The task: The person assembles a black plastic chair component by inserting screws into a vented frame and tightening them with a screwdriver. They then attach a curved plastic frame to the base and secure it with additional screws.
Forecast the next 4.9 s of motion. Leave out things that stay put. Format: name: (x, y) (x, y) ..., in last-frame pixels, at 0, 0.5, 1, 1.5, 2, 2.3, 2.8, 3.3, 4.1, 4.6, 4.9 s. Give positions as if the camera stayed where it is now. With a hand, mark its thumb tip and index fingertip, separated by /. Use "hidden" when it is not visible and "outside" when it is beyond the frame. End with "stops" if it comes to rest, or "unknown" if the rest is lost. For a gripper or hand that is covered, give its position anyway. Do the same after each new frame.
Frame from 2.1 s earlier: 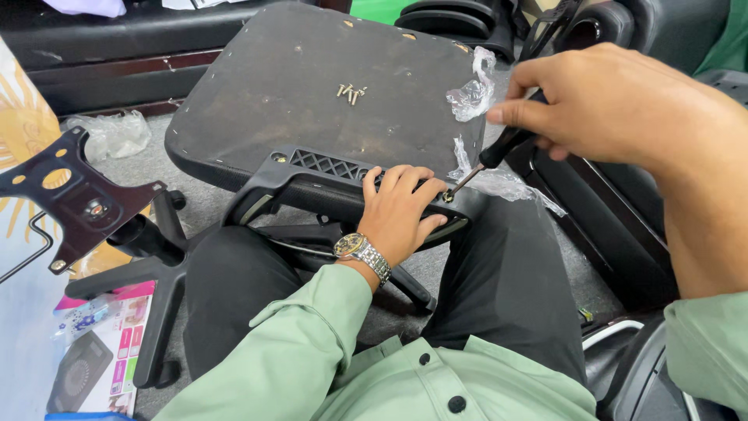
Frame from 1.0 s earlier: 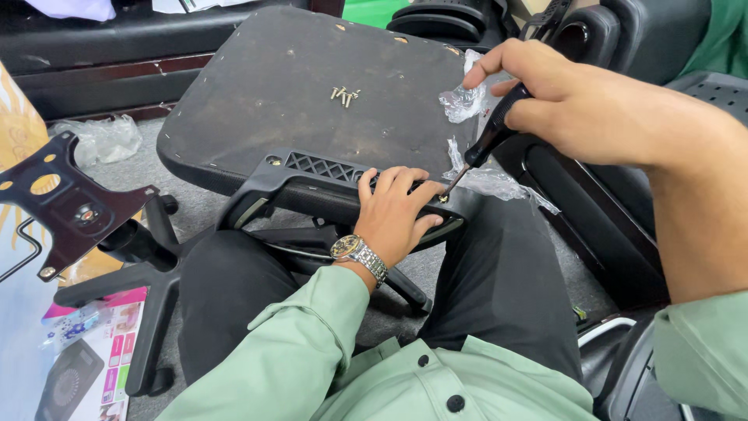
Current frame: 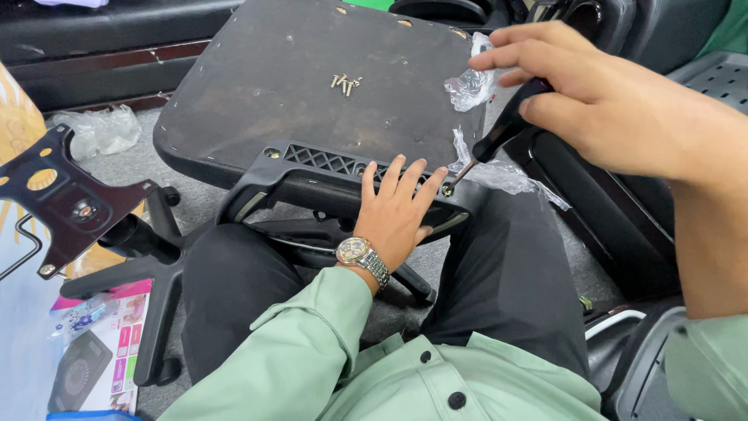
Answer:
left hand: (429, 229)/(442, 169) (407, 206)/(451, 171) (413, 228)/(439, 177) (418, 228)/(442, 175) (417, 230)/(442, 176) (416, 228)/(441, 175) (416, 230)/(442, 177) (416, 229)/(442, 178) (416, 231)/(442, 183) (413, 234)/(439, 184) (413, 228)/(437, 177)
right hand: (507, 100)/(468, 62) (506, 105)/(494, 85) (513, 122)/(512, 99) (514, 90)/(530, 95) (501, 106)/(514, 100) (501, 90)/(471, 71) (516, 129)/(512, 106) (508, 130)/(509, 103) (499, 137)/(491, 88) (489, 125)/(536, 111) (499, 100)/(542, 96)

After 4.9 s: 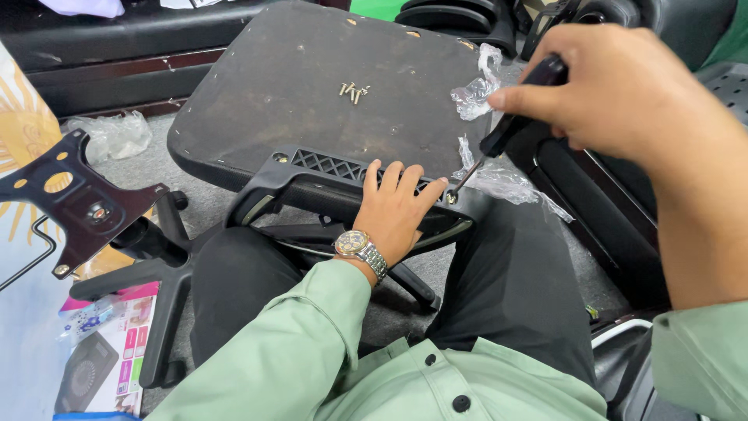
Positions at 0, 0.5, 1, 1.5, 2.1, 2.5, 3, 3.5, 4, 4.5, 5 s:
black-handled screwdriver: (499, 138) (416, 140) (407, 142) (405, 141) (395, 134) (394, 128) (393, 119) (393, 119) (393, 119) (397, 111) (402, 101)
black armrest with vented lattice bracket: (341, 170) (374, 177) (374, 177) (374, 177) (374, 177) (374, 177) (361, 177) (363, 176) (367, 173) (363, 173) (358, 175)
small metal screw: hidden hidden hidden hidden (353, 112) (358, 109) (365, 170) (368, 176) (372, 175) (368, 175) (361, 174)
left hand: (419, 228)/(443, 178) (338, 92)/(335, 95) (368, 114)/(353, 103) (358, 123)/(347, 119) (356, 112)/(345, 111) (359, 106)/(353, 115) (371, 196)/(355, 160) (378, 199)/(356, 166) (372, 196)/(365, 179) (375, 193)/(359, 180) (370, 203)/(352, 179)
right hand: (504, 102)/(546, 98) (441, 144)/(436, 129) (414, 150)/(409, 126) (413, 142)/(408, 133) (401, 132)/(406, 126) (364, 108)/(365, 105) (372, 171)/(368, 163) (383, 179)/(368, 167) (403, 146)/(384, 140) (424, 129)/(425, 105) (438, 45)/(431, 56)

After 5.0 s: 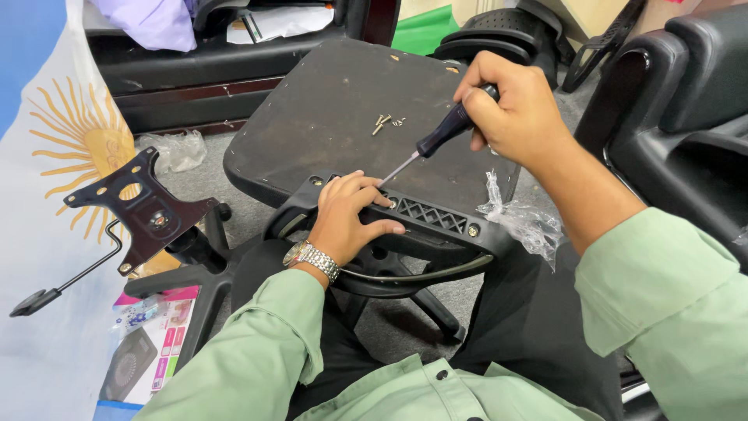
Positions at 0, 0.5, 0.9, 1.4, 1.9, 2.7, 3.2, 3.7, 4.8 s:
black-handled screwdriver: (435, 140) (418, 150) (420, 151) (422, 155) (417, 158) (392, 164) (398, 157) stops
left hand: (400, 231)/(384, 208) (395, 220)/(383, 209) (386, 212)/(386, 206) (375, 209)/(385, 201) (374, 214)/(387, 201) (395, 206)/(388, 206) (391, 210)/(388, 204) (395, 201)/(392, 200) (400, 185)/(385, 161)
right hand: (472, 92)/(464, 101) (425, 112)/(429, 109) (424, 113)/(427, 108) (430, 116)/(433, 111) (420, 126)/(424, 115) (377, 157)/(382, 131) (394, 142)/(411, 125) (378, 121)/(387, 113) (373, 117)/(389, 106)

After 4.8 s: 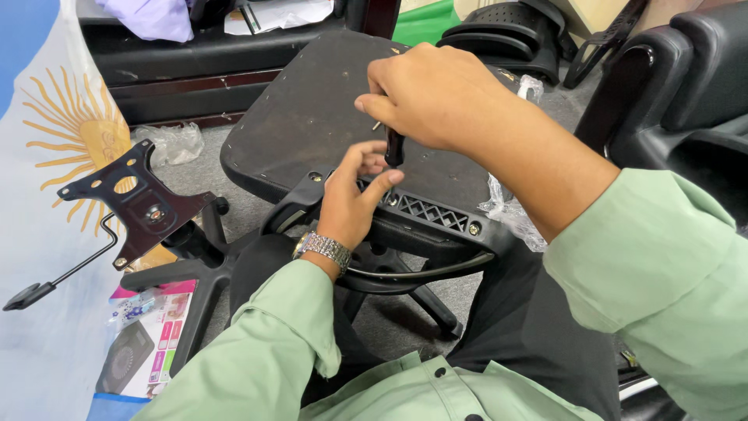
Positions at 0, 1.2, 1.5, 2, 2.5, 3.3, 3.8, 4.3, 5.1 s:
black-handled screwdriver: (395, 149) (385, 131) (391, 135) (395, 133) (398, 136) (393, 131) (401, 132) (383, 138) (395, 134)
left hand: (401, 177)/(386, 152) (393, 136)/(400, 128) (400, 145)/(390, 135) (406, 148)/(392, 124) (405, 151)/(400, 144) (401, 144)/(403, 142) (402, 147)/(405, 142) (397, 150)/(405, 148) (406, 150)/(395, 135)
right hand: (375, 107)/(391, 95) (383, 109)/(341, 84) (358, 110)/(347, 72) (381, 117)/(402, 88) (381, 115)/(403, 90) (378, 107)/(362, 78) (390, 106)/(383, 88) (363, 121)/(358, 75) (374, 112)/(393, 66)

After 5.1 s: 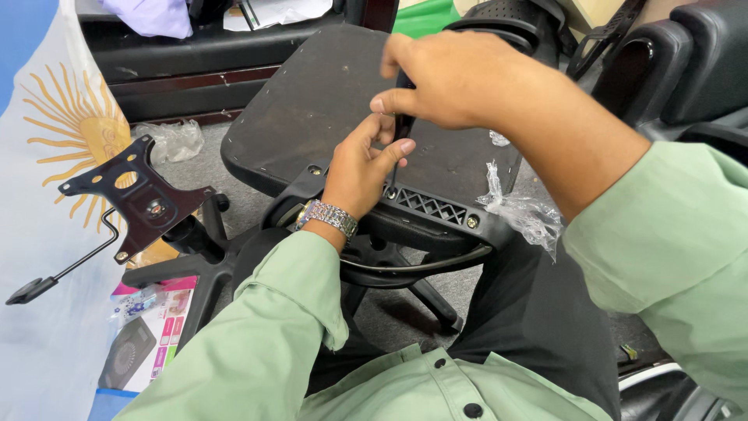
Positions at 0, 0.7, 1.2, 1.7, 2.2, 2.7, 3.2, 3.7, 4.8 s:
black-handled screwdriver: (402, 126) (413, 127) (406, 132) (453, 95) (399, 166) (378, 165) (404, 132) stops
black chair seat base: (368, 123) (368, 123) (368, 123) (385, 125) (420, 141) (440, 158) (429, 157) (421, 165) (439, 184)
black armrest with vented lattice bracket: (390, 194) (390, 194) (393, 196) (387, 197) (334, 192) (310, 183) (310, 133) (314, 104) (364, 78)
left hand: (412, 144)/(401, 129) (425, 143)/(425, 139) (416, 191)/(403, 177) (411, 195)/(395, 188) (362, 176)/(343, 180) (338, 151)/(334, 120) (330, 151)/(294, 119) (319, 132)/(298, 91) (393, 129)/(392, 109)
right hand: (380, 105)/(399, 59) (403, 110)/(460, 82) (387, 100)/(411, 85) (480, 104)/(478, 95) (410, 198)/(402, 163) (380, 209)/(373, 172) (420, 155)/(412, 141) (446, 179)/(466, 146) (460, 204)/(458, 192)

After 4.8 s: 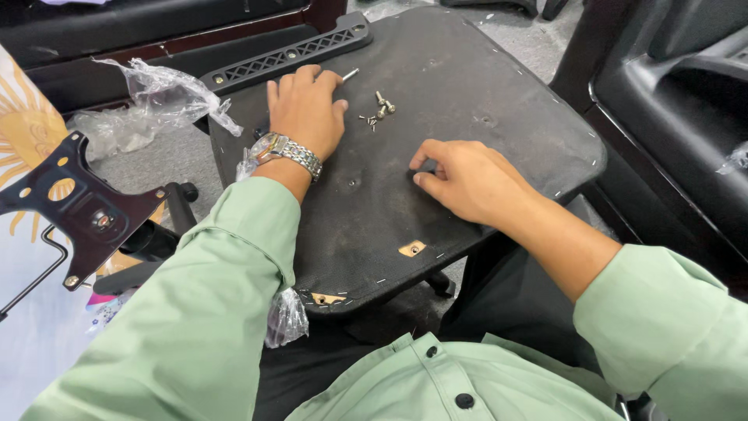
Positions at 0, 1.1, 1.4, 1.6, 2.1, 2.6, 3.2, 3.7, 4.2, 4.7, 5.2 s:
black chair seat base: (403, 158) (367, 152) stops
curved black plastic frame with holes: hidden outside outside outside outside outside outside outside outside (726, 82) (510, 100)
curved grey trim strip: hidden outside outside outside outside outside outside outside outside outside (608, 66)
left hand: (343, 103)/(338, 80) (647, 365)/(680, 324) (683, 353)/(621, 315) (689, 353)/(619, 341) (626, 325)/(615, 326) (649, 335)/(627, 347) outside/(692, 333) outside/(711, 335) outside (517, 122)/(512, 153) (340, 178)/(361, 207)
right hand: (423, 181)/(421, 167) outside outside outside (739, 395)/outside outside outside outside outside (742, 28)/(733, 43) outside

